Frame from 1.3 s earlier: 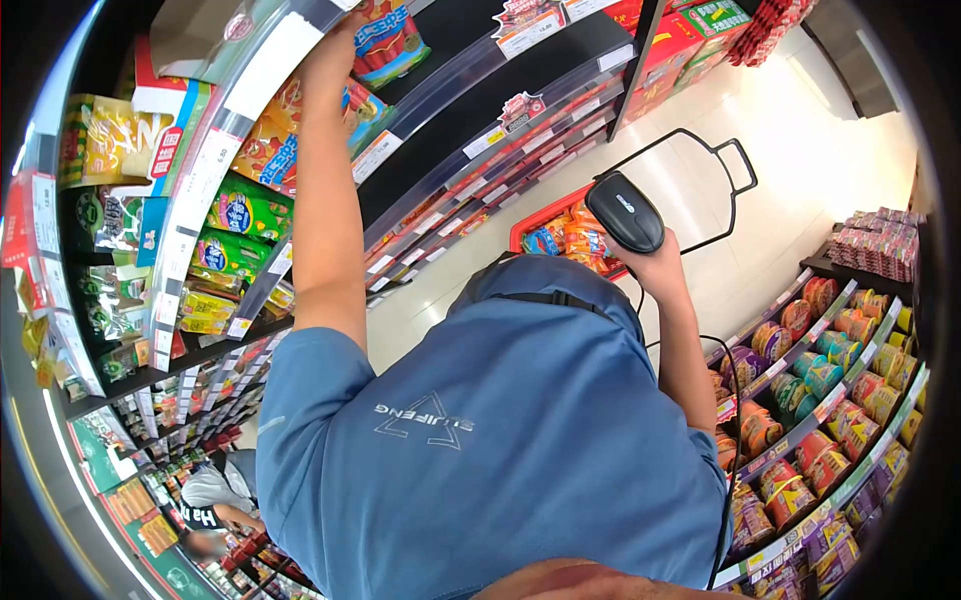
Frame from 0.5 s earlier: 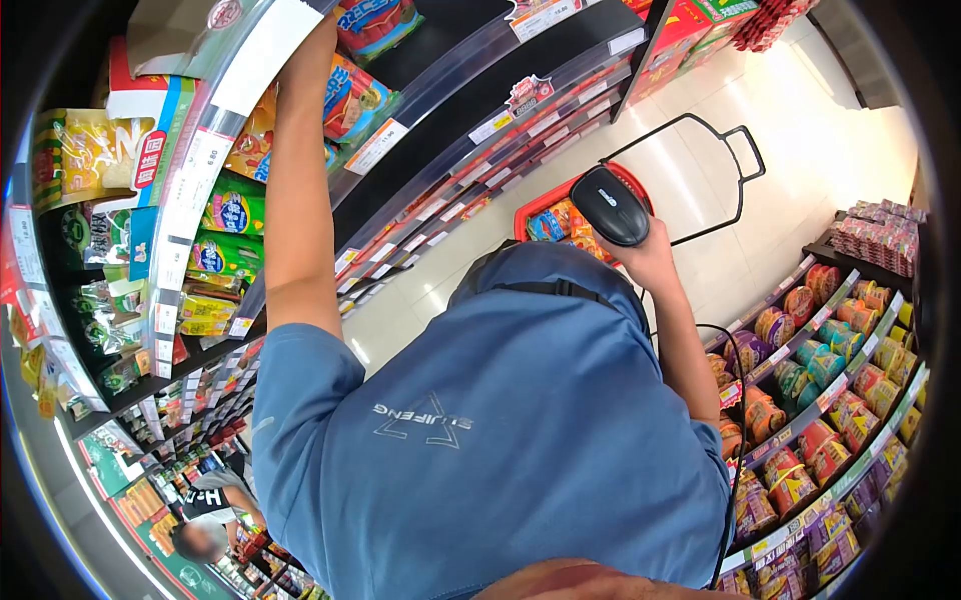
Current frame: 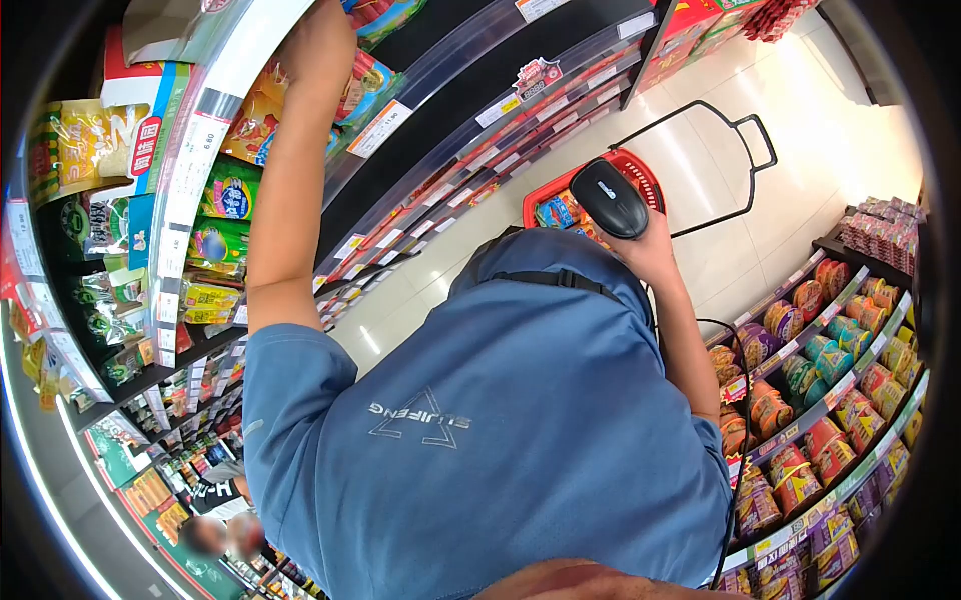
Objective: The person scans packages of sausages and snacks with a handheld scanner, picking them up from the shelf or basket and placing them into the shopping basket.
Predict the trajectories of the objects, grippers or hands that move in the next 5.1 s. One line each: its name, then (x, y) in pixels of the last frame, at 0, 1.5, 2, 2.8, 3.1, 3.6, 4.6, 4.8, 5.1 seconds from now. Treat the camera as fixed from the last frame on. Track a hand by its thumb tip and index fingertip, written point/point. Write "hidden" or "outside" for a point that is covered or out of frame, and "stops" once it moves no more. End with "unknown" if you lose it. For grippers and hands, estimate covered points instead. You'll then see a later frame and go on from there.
black handheld barcode scanner: (608, 199) (626, 221) (637, 229) (657, 295) (667, 298) (660, 298) (653, 294) (656, 284) (659, 254)
orange and blue lion sausage pack: hidden (630, 180) (630, 180) (612, 191) stops
left hand: (328, 18)/outside outside (557, 191)/(564, 177) (594, 192)/(583, 190) (602, 197)/(577, 185) (600, 190)/(593, 194) (596, 219)/(593, 218) (584, 216)/(583, 218) (584, 206)/(596, 199)
right hand: (599, 231)/(604, 205) (616, 247)/(623, 225) (627, 252)/(636, 235) (646, 301)/(651, 298) (655, 305)/(659, 303) (650, 305)/(655, 304) (643, 304)/(650, 301) (646, 296)/(654, 290) (647, 280)/(650, 233)

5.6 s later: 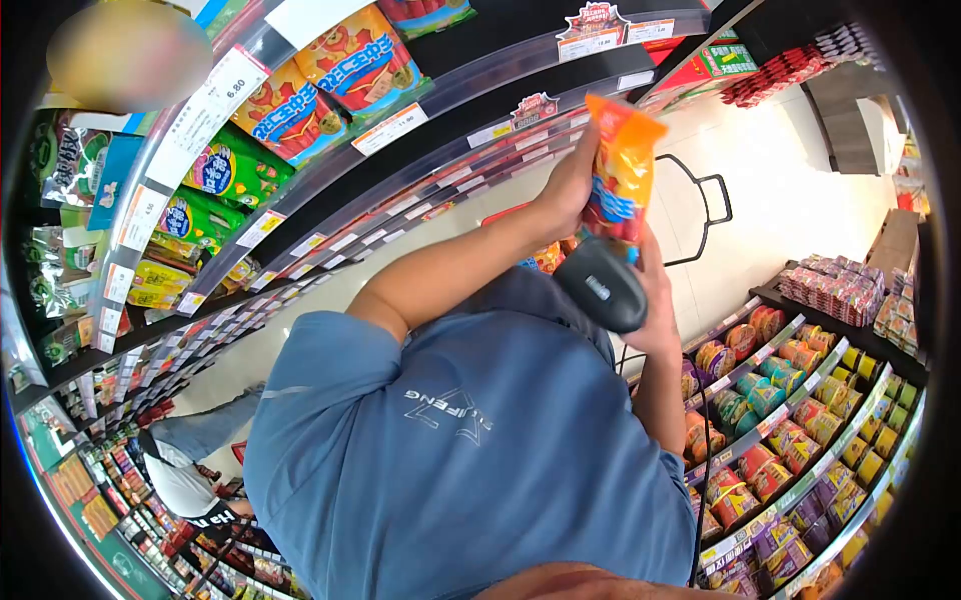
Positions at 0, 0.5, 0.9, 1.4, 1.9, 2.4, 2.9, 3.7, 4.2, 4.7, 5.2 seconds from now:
black handheld barcode scanner: (601, 286) (645, 331) (638, 324) (671, 327) (681, 330) (646, 281) (623, 272) (612, 274) (659, 286) (614, 337) (618, 333)
orange sausage pack with green bottom edge: (617, 177) (548, 181) (546, 199) (620, 237) (609, 228) hidden hidden hidden (443, 4) stops
left hand: (588, 124)/(627, 150) (577, 156)/(588, 178) (589, 173)/(593, 197) (620, 161)/(645, 170) (625, 189)/(637, 162) (493, 19)/outside outside outside (566, 209)/(573, 193) (549, 248)/(543, 243) (564, 226)/(559, 230)
right hand: (596, 305)/(603, 252) (621, 365)/(633, 327) (603, 350)/(624, 313) (630, 353)/(653, 290) (641, 364)/(653, 287) (613, 306)/(619, 256) (602, 301)/(611, 270) (599, 303)/(606, 274) (640, 303)/(644, 293) (603, 343)/(604, 341) (608, 338)/(611, 336)

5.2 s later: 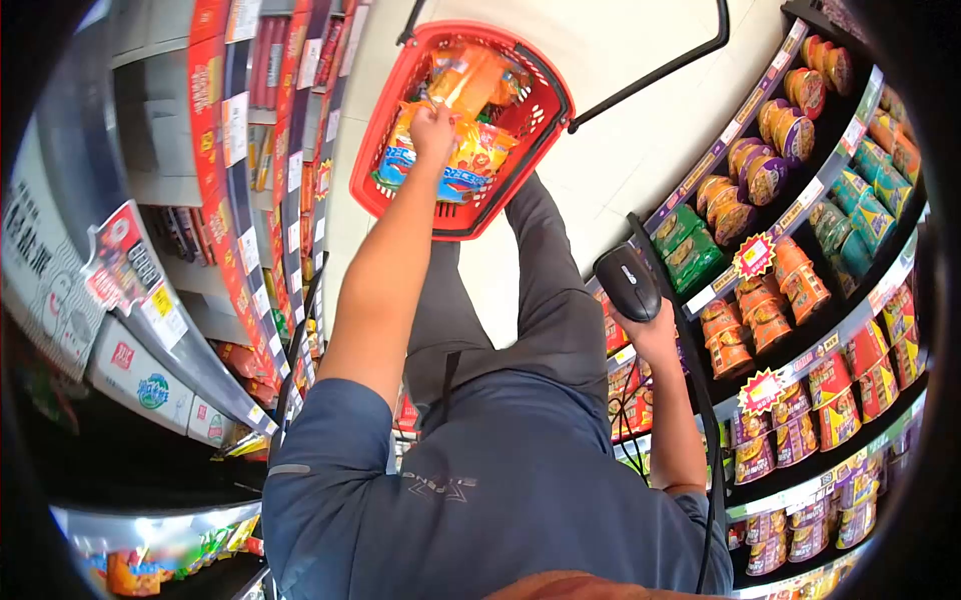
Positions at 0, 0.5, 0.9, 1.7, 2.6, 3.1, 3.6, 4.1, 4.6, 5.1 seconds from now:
black handheld barcode scanner: (628, 282) (567, 325) (501, 549) (529, 589) outside outside outside outside outside outside
orange and blue lion sausage pack: (468, 82) (394, 319) outside outside outside outside outside outside outside outside
left hand: (445, 102)/(443, 114) (373, 332)/(376, 339) outside outside outside outside outside outside outside outside
right hand: (609, 309)/(617, 293) (560, 363)/(563, 293) (513, 560)/(449, 516) (541, 585)/(461, 545) outside outside outside outside outside outside

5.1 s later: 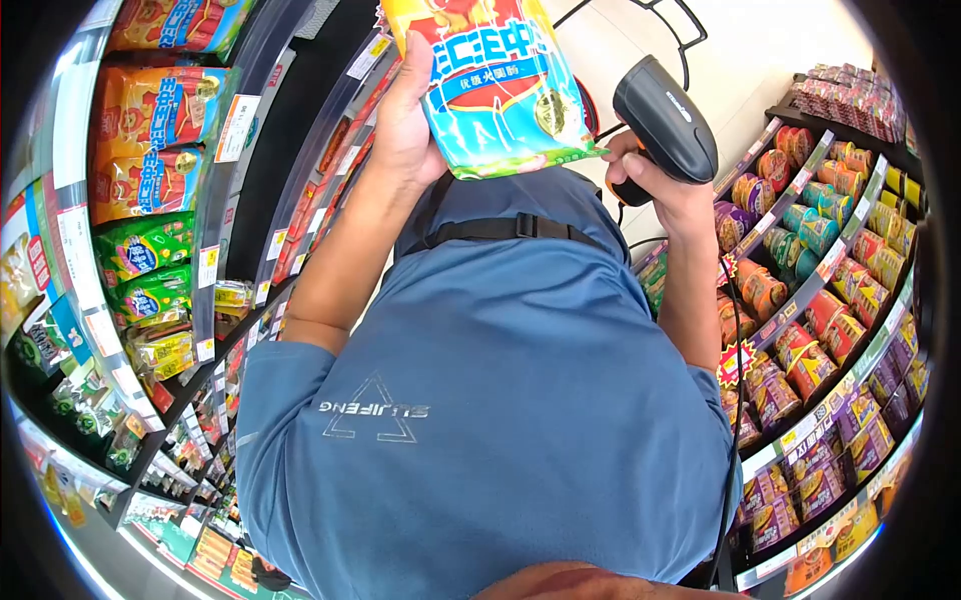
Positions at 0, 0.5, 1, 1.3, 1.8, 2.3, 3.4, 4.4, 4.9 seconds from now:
black handheld barcode scanner: (665, 122) (656, 125) (639, 164) (602, 189) (625, 197) (616, 195) (643, 161) (670, 177) (670, 168)
orange and blue lion sausage pack: (488, 67) (461, 60) (438, 71) (432, 70) (383, 90) (313, 85) (444, 107) (555, 89) (558, 96)
left hand: (405, 36)/(467, 19) (370, 31)/(441, 11) (347, 48)/(423, 17) (354, 61)/(433, 25) (278, 78)/(404, 17) (358, 49)/(394, 56) (427, 72)/(515, 81) (516, 57)/(536, 42) (544, 79)/(538, 61)
right hand: (628, 159)/(624, 111) (616, 165)/(621, 111) (598, 217)/(608, 153) (582, 250)/(585, 202) (596, 260)/(596, 194) (593, 260)/(597, 207) (616, 226)/(605, 160) (649, 224)/(640, 168) (650, 212)/(638, 166)

